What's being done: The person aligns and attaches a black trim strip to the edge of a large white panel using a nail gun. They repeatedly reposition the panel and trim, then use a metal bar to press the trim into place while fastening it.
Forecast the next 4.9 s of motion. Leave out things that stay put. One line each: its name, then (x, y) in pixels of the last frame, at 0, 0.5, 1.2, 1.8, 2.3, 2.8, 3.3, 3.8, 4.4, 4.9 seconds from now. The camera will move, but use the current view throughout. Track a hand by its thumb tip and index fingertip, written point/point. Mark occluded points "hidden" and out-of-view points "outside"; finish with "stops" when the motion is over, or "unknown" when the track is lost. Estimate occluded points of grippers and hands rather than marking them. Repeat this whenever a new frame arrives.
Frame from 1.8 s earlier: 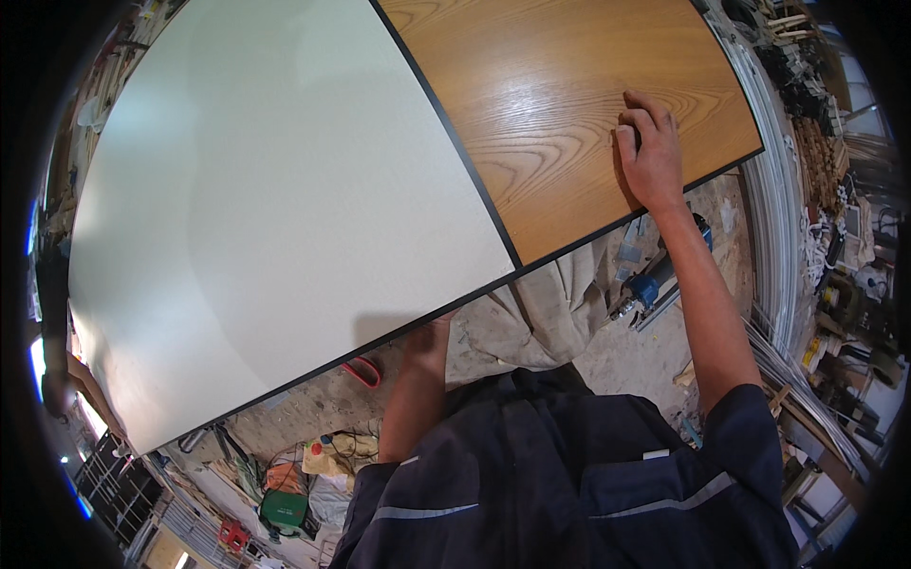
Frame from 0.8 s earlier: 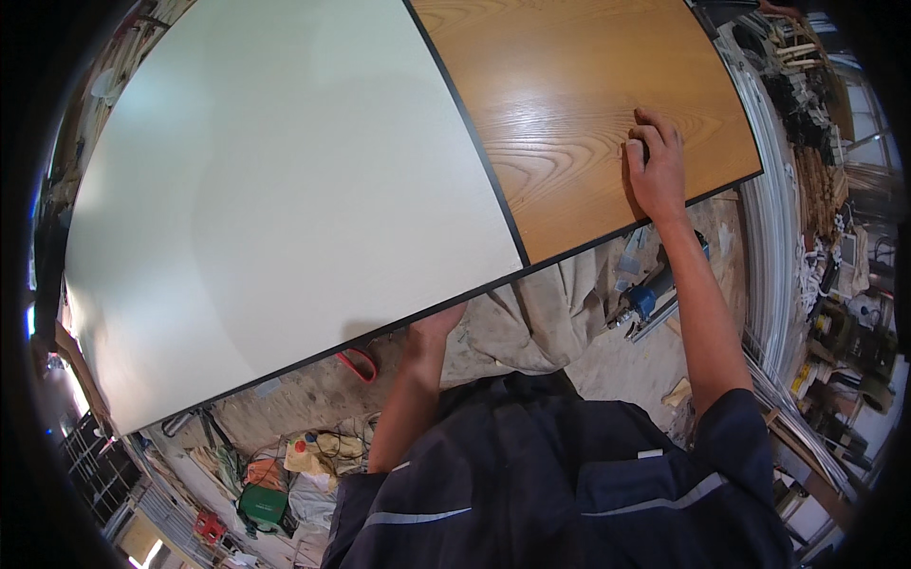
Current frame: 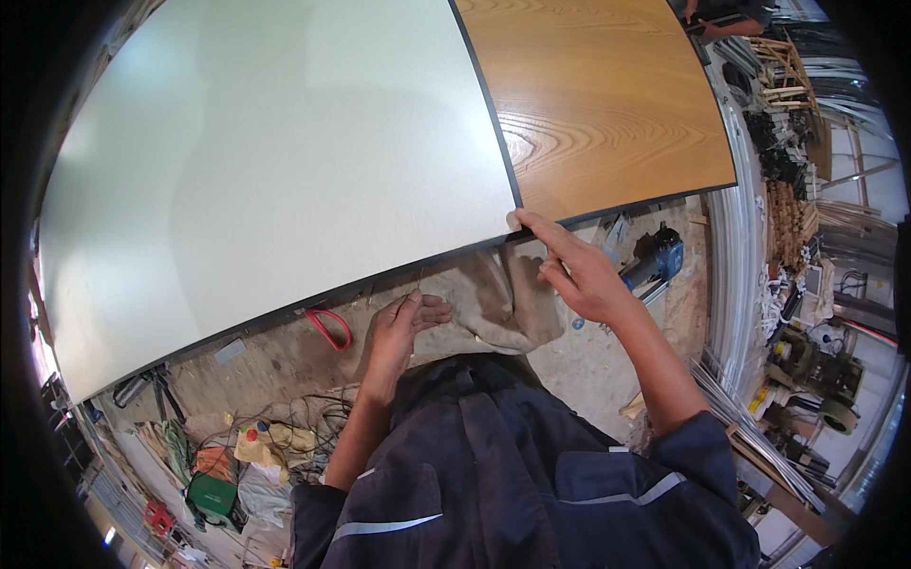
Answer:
left hand: (413, 293)/(436, 301) (400, 300)/(424, 301) (399, 300)/(424, 299) (398, 297)/(425, 298) (395, 300)/(422, 298) (396, 300)/(422, 297) (437, 320)/(439, 315) (448, 254)/(428, 235) (528, 227)/(508, 192) (559, 279)/(558, 256)
right hand: (550, 263)/(528, 214) (552, 273)/(521, 226) (512, 296)/(497, 271) (557, 310)/(557, 284) (544, 277)/(528, 237) (488, 294)/(464, 260) (570, 279)/(563, 262) (567, 287)/(554, 280) (564, 295)/(552, 276) (596, 305)/(585, 295)

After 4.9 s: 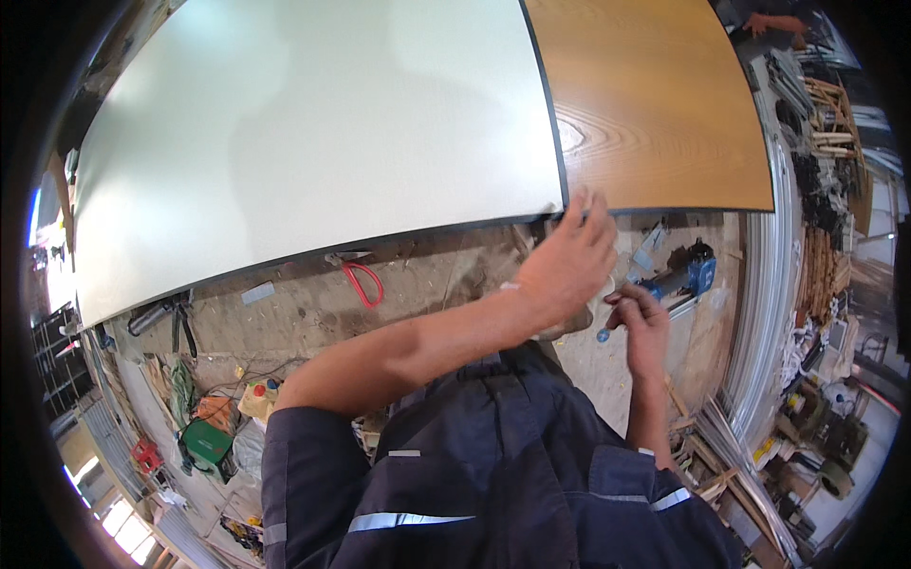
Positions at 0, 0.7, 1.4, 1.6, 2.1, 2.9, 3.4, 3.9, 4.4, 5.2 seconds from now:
left hand: (591, 266)/(592, 244) (582, 391)/(595, 381) (581, 385)/(601, 360) (586, 395)/(609, 357) (539, 408)/(553, 368) (342, 427)/(338, 418) (325, 422)/(331, 421) (272, 421)/(281, 421) (228, 420)/(235, 419) (187, 408)/(193, 407)
right hand: (623, 300)/(613, 289) (562, 380)/(564, 293) (571, 397)/(564, 287) (546, 408)/(514, 317) (492, 439)/(432, 380) (246, 399)/(227, 360) (168, 369)/(160, 351) (145, 364)/(136, 356) (129, 385)/(125, 377) (112, 371)/(109, 367)

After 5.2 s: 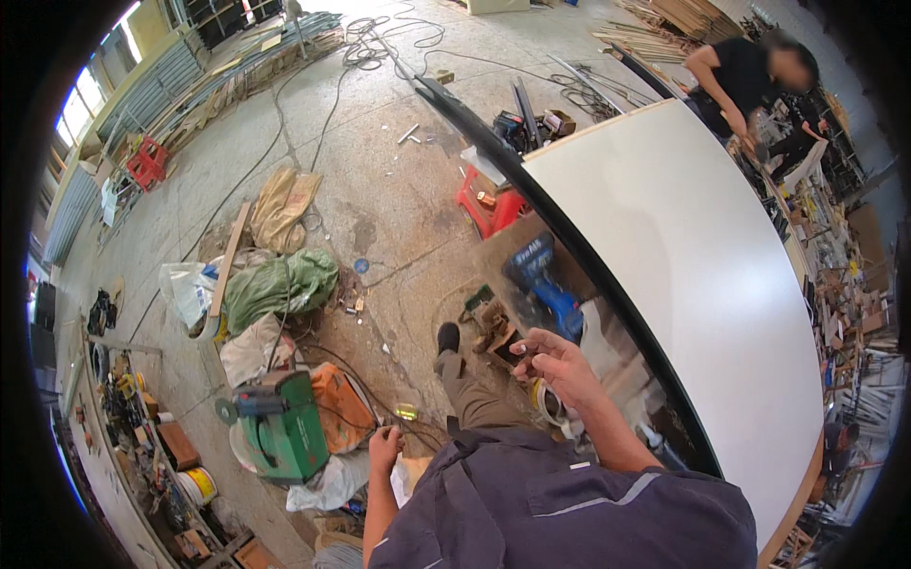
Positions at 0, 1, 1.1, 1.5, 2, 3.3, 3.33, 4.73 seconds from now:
left hand: (396, 430)/(397, 432) (358, 278)/(355, 287) (358, 267)/(356, 275) (338, 263)/(337, 273) (344, 281)/(343, 291) (356, 279)/(355, 289) (355, 277)/(354, 287) (353, 285)/(352, 295)
right hand: (534, 359)/(524, 334) (540, 186)/(537, 180) (539, 186)/(537, 182) (542, 158)/(544, 157) (547, 165)/(540, 155) (576, 169)/(554, 158) (576, 169)/(554, 159) (582, 177)/(570, 161)

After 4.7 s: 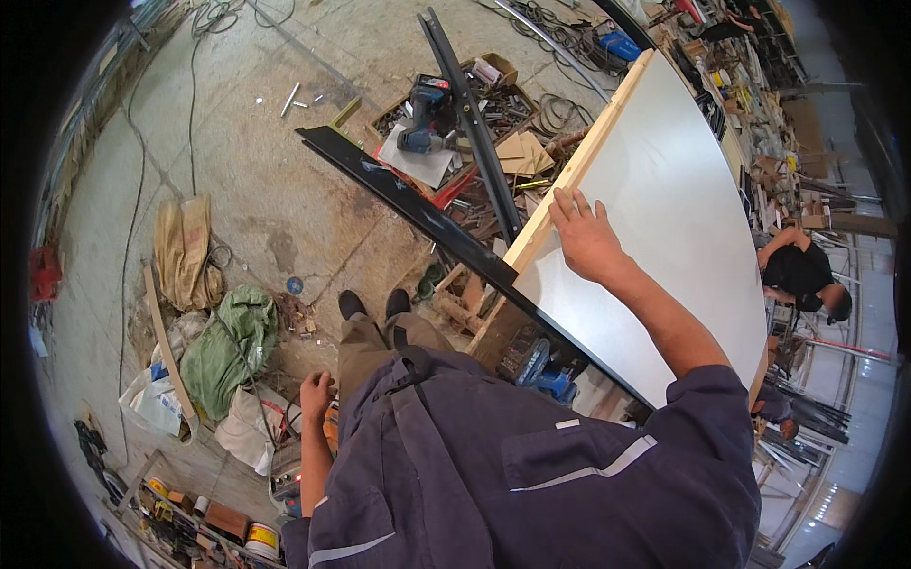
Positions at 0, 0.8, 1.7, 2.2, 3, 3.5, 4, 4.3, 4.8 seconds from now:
left hand: (326, 372)/(328, 376) (330, 387)/(333, 389) (334, 387)/(335, 390) (324, 340)/(324, 345) (285, 250)/(282, 257) (285, 239)/(282, 246) (271, 267)/(270, 274) (292, 270)/(290, 275) (310, 266)/(308, 271)
right hand: (574, 236)/(556, 205) (542, 210)/(520, 164) (480, 201)/(455, 145) (542, 314)/(538, 271) (481, 265)/(499, 236) (528, 255)/(555, 220) (559, 218)/(566, 189) (562, 214)/(574, 179) (570, 208)/(585, 174)

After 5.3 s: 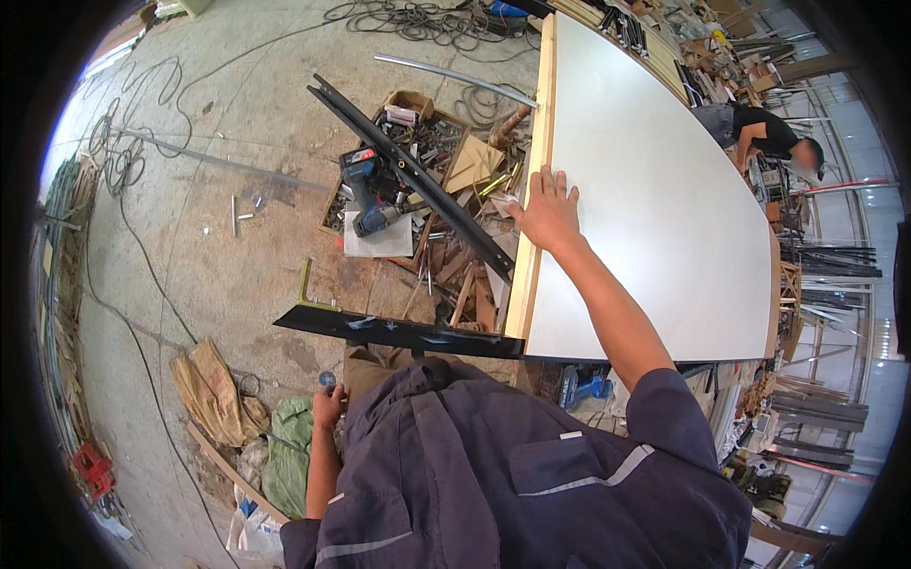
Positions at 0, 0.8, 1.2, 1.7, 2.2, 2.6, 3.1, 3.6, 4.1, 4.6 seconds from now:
left hand: (339, 385)/(342, 390) (328, 374)/(330, 378) (319, 369)/(320, 373) (307, 363)/(305, 367) (324, 350)/(320, 354) (344, 369)/(339, 371) (384, 393)/(375, 395) (410, 384)/(401, 384) (403, 388)/(389, 388) (431, 409)/(418, 406)
right hand: (509, 206)/(538, 173) (525, 172)/(506, 158) (626, 188)/(565, 167) (598, 263)/(541, 231) (577, 437)/(559, 409) (584, 418)/(606, 407) (591, 401)/(607, 382) (574, 418)/(588, 403) (589, 412)/(598, 403) (613, 406)/(629, 402)

